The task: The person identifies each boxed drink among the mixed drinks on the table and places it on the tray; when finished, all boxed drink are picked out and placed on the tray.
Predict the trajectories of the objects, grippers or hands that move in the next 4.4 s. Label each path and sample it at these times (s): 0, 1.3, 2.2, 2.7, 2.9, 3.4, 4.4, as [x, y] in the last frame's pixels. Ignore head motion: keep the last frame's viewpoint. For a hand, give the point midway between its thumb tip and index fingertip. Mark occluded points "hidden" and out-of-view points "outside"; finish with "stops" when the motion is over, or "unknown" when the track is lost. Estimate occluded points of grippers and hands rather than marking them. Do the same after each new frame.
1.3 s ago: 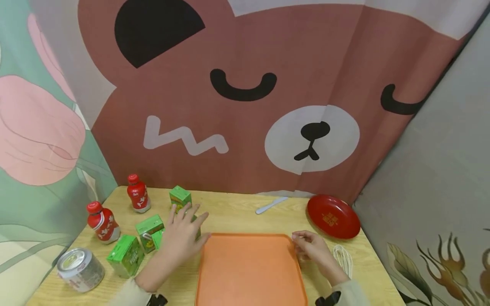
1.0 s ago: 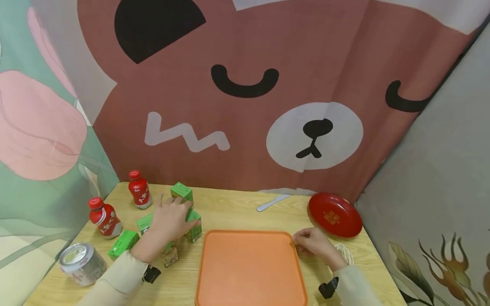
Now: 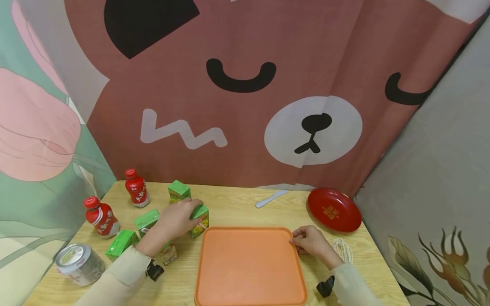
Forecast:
green lemon tea drink box: [199, 220] [272, 231] stops
green and orange drink box: [168, 252] [168, 252] [170, 237] [184, 234] [182, 235] [208, 222] [246, 228]
left hand: [204, 213] [281, 228] [173, 243] [190, 233] [185, 236] [215, 225] [256, 226]

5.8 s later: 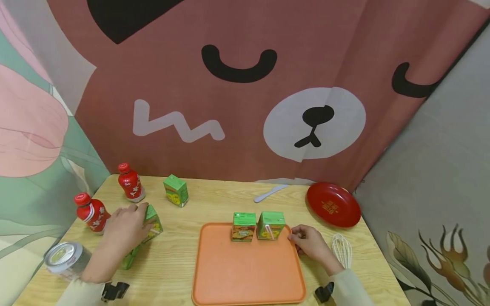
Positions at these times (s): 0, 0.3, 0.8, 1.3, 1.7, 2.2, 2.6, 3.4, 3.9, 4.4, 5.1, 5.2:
green lemon tea drink box: [150, 223] [162, 224] [178, 226] [187, 224] [208, 224] [216, 225] stops
green drink box: [129, 258] [129, 258] [129, 258] [129, 258] [129, 258] [129, 258] [129, 258] [129, 258] [129, 258] [124, 242] [158, 241] [163, 240]
left hand: [151, 217] [167, 218] [184, 221] [193, 221] [215, 222] [224, 224] [225, 224] [216, 222] [148, 227] [134, 234] [164, 229] [171, 230]

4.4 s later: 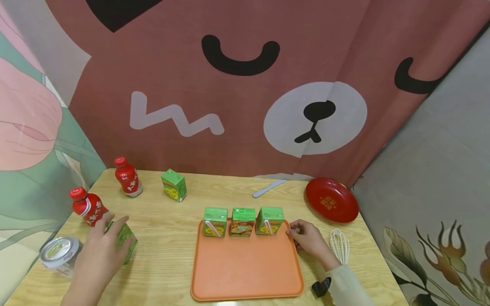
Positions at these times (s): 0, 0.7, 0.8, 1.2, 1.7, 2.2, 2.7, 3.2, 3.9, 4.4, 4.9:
green drink box: [124, 241] [158, 238] [163, 237] [166, 235] [176, 236] [245, 250] [273, 246] [275, 251] [270, 251] stops
left hand: [133, 230] [163, 225] [170, 226] [172, 228] [184, 235] [253, 251] [282, 247] [283, 250] [189, 183] [179, 175] [182, 172]

